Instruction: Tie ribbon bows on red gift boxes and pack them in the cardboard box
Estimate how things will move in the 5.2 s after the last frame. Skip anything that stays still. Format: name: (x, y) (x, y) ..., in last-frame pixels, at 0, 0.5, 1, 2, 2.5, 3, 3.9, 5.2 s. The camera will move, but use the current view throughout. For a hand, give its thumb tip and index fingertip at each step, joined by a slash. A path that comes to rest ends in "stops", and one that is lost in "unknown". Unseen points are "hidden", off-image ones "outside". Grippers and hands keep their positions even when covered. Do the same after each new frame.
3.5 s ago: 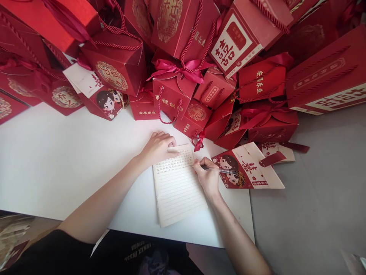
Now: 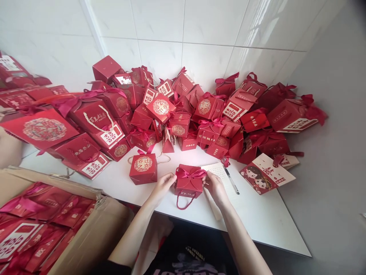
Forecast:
small red gift box with ribbon bow: (189, 182) (185, 181) (191, 181) (200, 182) (203, 184) (197, 182) (191, 199) (191, 199)
left hand: (177, 175)/(174, 184) (172, 177)/(170, 185) (170, 178)/(166, 187) (173, 142)/(178, 148) (212, 123)/(213, 136) (182, 146)/(183, 143) (182, 192)/(173, 199) (181, 193)/(181, 194)
right hand: (207, 171)/(204, 181) (211, 169)/(210, 181) (211, 170)/(211, 180) (259, 142)/(250, 149) (221, 119)/(218, 133) (234, 179)/(234, 191) (203, 187)/(214, 200) (197, 193)/(191, 194)

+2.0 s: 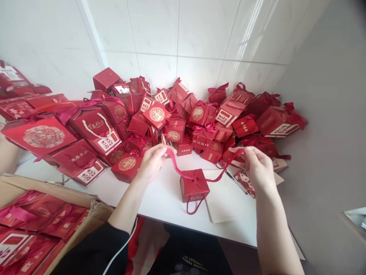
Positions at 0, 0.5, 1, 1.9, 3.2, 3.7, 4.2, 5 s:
small red gift box with ribbon bow: (194, 186) (197, 188) (193, 187) (186, 203) (186, 201) (185, 202) stops
left hand: (167, 147)/(172, 152) (202, 130)/(203, 141) (177, 151)/(178, 148) (176, 196)/(168, 204) (175, 197)/(175, 198) (174, 203)/(177, 203) (181, 192)/(181, 196) (183, 191)/(184, 194)
right hand: (245, 146)/(239, 153) (208, 126)/(208, 138) (223, 181)/(225, 193) (197, 191)/(208, 203) (190, 196)/(185, 198) (189, 196)/(187, 193) (187, 194)/(183, 195) (187, 194)/(192, 195)

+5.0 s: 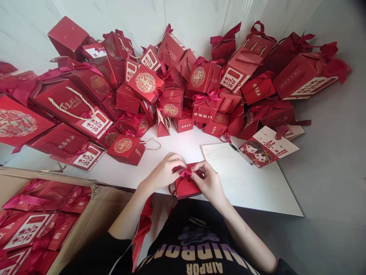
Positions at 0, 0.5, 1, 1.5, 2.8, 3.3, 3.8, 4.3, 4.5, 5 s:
left hand: (184, 169)/(186, 172) (189, 174)/(189, 177) (186, 168)/(190, 178) (184, 169)/(189, 180) (182, 174)/(186, 184) (180, 175)/(185, 173) (183, 184)/(184, 188) stops
right hand: (189, 172)/(194, 172) (192, 172)/(194, 173) (195, 170)/(191, 172) (195, 176)/(192, 175) (197, 174)/(196, 178) (207, 173)/(205, 179) (196, 179)/(197, 181) (200, 181)/(202, 182) (200, 181)/(203, 182) (198, 180)/(207, 185)

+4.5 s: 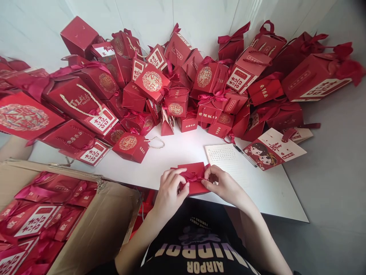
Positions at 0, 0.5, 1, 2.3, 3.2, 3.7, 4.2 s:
left hand: (185, 182)/(184, 188) (184, 183)/(184, 186) (180, 179)/(179, 184) (181, 163)/(185, 162) (187, 155)/(185, 158) (186, 155)/(182, 160) (185, 173)/(186, 176)
right hand: (203, 180)/(206, 181) (201, 179)/(210, 185) (200, 178)/(208, 185) (206, 168)/(205, 169) (190, 151)/(194, 155) (192, 148)/(194, 154) (182, 157)/(186, 160)

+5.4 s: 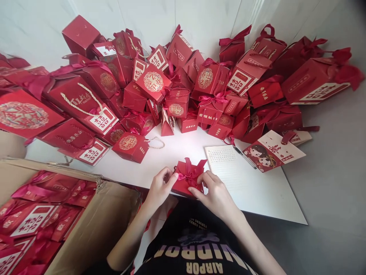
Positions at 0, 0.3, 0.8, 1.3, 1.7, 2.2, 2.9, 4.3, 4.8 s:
small red gift box with ribbon bow: (188, 180) (189, 180) (190, 181) (192, 180) (181, 176) (182, 173) (184, 175) stops
left hand: (176, 173)/(171, 181) (177, 173)/(171, 181) (178, 173)/(171, 182) (182, 189)/(175, 177) (164, 159)/(165, 155) (177, 177)/(177, 161) (177, 167)/(182, 167) (172, 167)/(170, 170) (178, 166)/(175, 166)
right hand: (191, 186)/(198, 188) (198, 178)/(203, 186) (202, 179)/(210, 184) (214, 170)/(213, 171) (207, 177)/(205, 190) (178, 195)/(174, 182) (185, 198)/(178, 196) (193, 163)/(196, 168) (191, 164)/(195, 170)

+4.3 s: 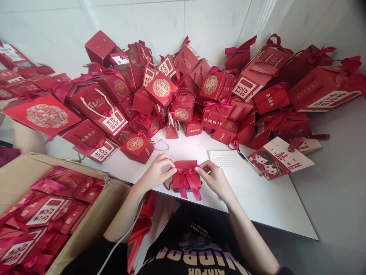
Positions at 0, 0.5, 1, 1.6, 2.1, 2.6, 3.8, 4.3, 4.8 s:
small red gift box with ribbon bow: (186, 176) (186, 179) (185, 179) (186, 177) (188, 177) (206, 162) (203, 178) (216, 180) (247, 191)
left hand: (176, 169)/(173, 171) (182, 168)/(178, 168) (167, 168)/(165, 174) (175, 170)/(171, 178) (174, 168)/(172, 177) (213, 187)/(221, 185) (202, 172)/(194, 169) (215, 177)/(208, 180) (255, 183)/(242, 179)
right hand: (196, 166)/(199, 171) (194, 166)/(198, 172) (195, 166)/(200, 175) (197, 167)/(203, 177) (193, 195)/(197, 157) (201, 177)/(240, 146) (205, 197)/(220, 152) (216, 195)/(232, 155) (243, 206)/(268, 168)

